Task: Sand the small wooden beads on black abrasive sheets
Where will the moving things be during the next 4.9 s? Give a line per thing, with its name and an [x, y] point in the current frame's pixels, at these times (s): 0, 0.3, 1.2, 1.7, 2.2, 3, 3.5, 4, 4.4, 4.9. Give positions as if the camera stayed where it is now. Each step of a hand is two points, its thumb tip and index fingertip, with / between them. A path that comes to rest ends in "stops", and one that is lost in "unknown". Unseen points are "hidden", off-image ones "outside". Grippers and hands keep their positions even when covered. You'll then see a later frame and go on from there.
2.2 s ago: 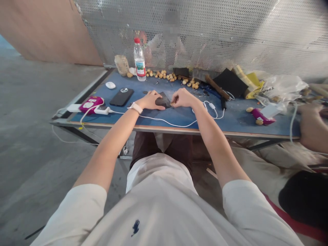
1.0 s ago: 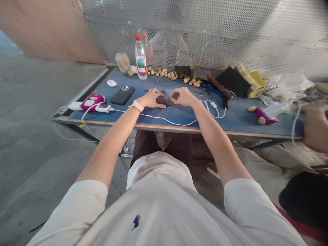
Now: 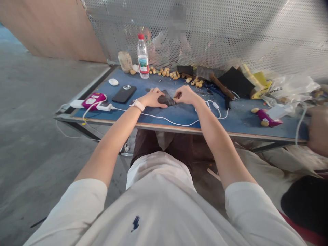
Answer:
small tan wooden bead: [175, 99] [174, 103] [176, 101] [178, 89] [182, 92] [180, 94] [180, 96] [180, 96] [180, 95] [179, 98]
left hand: [168, 108]/[165, 96] [168, 109]/[165, 96] [168, 108]/[166, 97] [171, 108]/[171, 96] [168, 110]/[173, 93] [171, 111]/[174, 93] [170, 111]/[173, 94] [171, 111]/[174, 92] [172, 111]/[175, 92] [172, 111]/[175, 95]
right hand: [175, 102]/[174, 101] [174, 104]/[173, 102] [175, 102]/[176, 100] [174, 89]/[177, 88] [179, 94]/[177, 92] [177, 97]/[178, 95] [176, 100]/[181, 97] [176, 99]/[180, 94] [177, 96]/[177, 95] [179, 100]/[175, 98]

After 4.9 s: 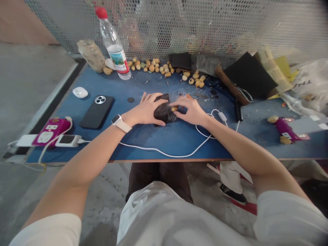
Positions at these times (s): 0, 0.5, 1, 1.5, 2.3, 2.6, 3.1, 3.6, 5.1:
black sandpaper sheet: [164, 110] [165, 110] [164, 110] [163, 106] [164, 98] [164, 101] [168, 111] stops
small tan wooden bead: [174, 109] [174, 110] [179, 106] [178, 105] [180, 100] [179, 101] [175, 110] [172, 109] [173, 112]
left hand: [166, 127]/[169, 102] [166, 127]/[168, 104] [166, 126]/[167, 103] [158, 103]/[159, 93] [157, 93]/[152, 77] [156, 100]/[153, 83] [169, 119]/[172, 103] [169, 125]/[173, 99] [169, 126]/[173, 101]
right hand: [174, 112]/[169, 109] [174, 112]/[169, 113] [178, 111]/[174, 110] [178, 109]/[174, 103] [175, 106]/[178, 98] [175, 106]/[177, 100] [175, 113]/[172, 110] [170, 111]/[170, 109] [173, 113]/[168, 114]

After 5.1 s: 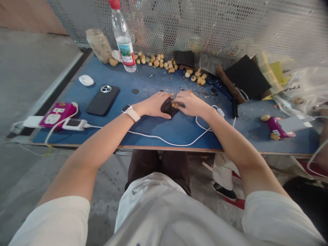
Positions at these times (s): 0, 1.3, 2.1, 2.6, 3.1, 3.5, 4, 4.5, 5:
small tan wooden bead: [175, 105] [177, 109] [177, 109] [173, 107] [171, 106] [175, 107] [174, 108] [179, 106] [183, 104]
right hand: [175, 106]/[170, 107] [175, 107]/[171, 109] [175, 109]/[171, 111] [174, 107]/[169, 110] [172, 106]/[167, 110] [174, 106]/[169, 110] [174, 107]/[169, 110] [178, 108]/[174, 108] [180, 108]/[177, 108]

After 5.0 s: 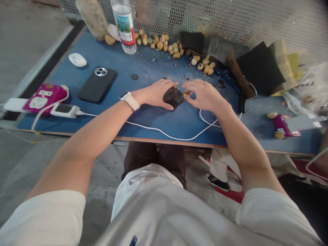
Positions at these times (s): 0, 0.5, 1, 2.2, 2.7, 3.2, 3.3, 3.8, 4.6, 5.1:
black sandpaper sheet: [173, 98] [173, 98] [173, 97] [177, 93] [177, 94] [168, 98] [167, 98] [160, 105] [173, 108] [176, 109]
small tan wooden bead: [186, 96] [186, 97] [195, 85] [189, 85] [188, 86] [189, 84] [189, 84] [190, 84] [184, 93] [182, 95]
left hand: [172, 111]/[180, 86] [172, 111]/[180, 85] [171, 112]/[177, 83] [174, 113]/[191, 79] [176, 113]/[188, 83] [171, 101]/[175, 87] [170, 102]/[173, 87] [164, 99]/[167, 94] [177, 94]/[173, 95] [178, 97]/[176, 95]
right hand: [182, 99]/[179, 99] [184, 99]/[180, 99] [190, 86]/[190, 82] [180, 91]/[183, 82] [182, 92]/[184, 85] [189, 88]/[185, 83] [189, 87]/[185, 82] [191, 85]/[185, 82] [178, 101]/[183, 92] [176, 102]/[178, 94]

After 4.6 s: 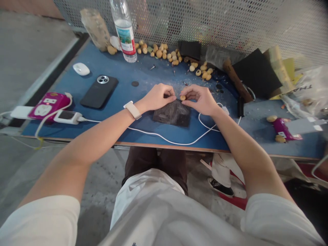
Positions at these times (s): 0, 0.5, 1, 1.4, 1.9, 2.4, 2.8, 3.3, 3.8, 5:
black sandpaper sheet: [172, 112] [175, 113] [180, 110] [179, 109] [178, 108] [175, 108] [176, 108] [179, 111] [176, 107] [178, 102]
left hand: [176, 99]/[173, 100] [177, 102]/[175, 100] [181, 97]/[178, 97] [180, 97]/[179, 94] [179, 97]/[177, 94] [173, 97]/[174, 94] [176, 109]/[177, 93] [175, 122]/[184, 98] [172, 112]/[181, 93] [180, 119]/[182, 90]
right hand: [178, 106]/[182, 97] [176, 106]/[177, 99] [177, 101]/[177, 98] [176, 100]/[175, 95] [178, 100]/[178, 98] [180, 99]/[181, 96] [179, 100]/[179, 95] [185, 104]/[183, 101] [184, 105]/[181, 103] [183, 107]/[181, 105]

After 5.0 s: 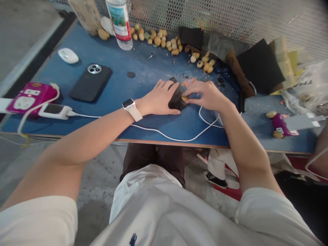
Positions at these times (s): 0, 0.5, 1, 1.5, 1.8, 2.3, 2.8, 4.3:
small tan wooden bead: [184, 98] [179, 102] [184, 99] [184, 98] [184, 98] [184, 93] [183, 90] [172, 80]
left hand: [179, 115]/[182, 83] [178, 114]/[182, 88] [178, 114]/[181, 88] [178, 114]/[181, 88] [177, 114]/[181, 89] [181, 98]/[182, 90] [186, 95]/[182, 89] [171, 83]/[172, 82]
right hand: [182, 102]/[180, 99] [176, 105]/[173, 104] [181, 103]/[178, 102] [183, 102]/[176, 95] [183, 102]/[179, 96] [177, 102]/[183, 93] [178, 98]/[181, 89] [181, 92]/[189, 86]

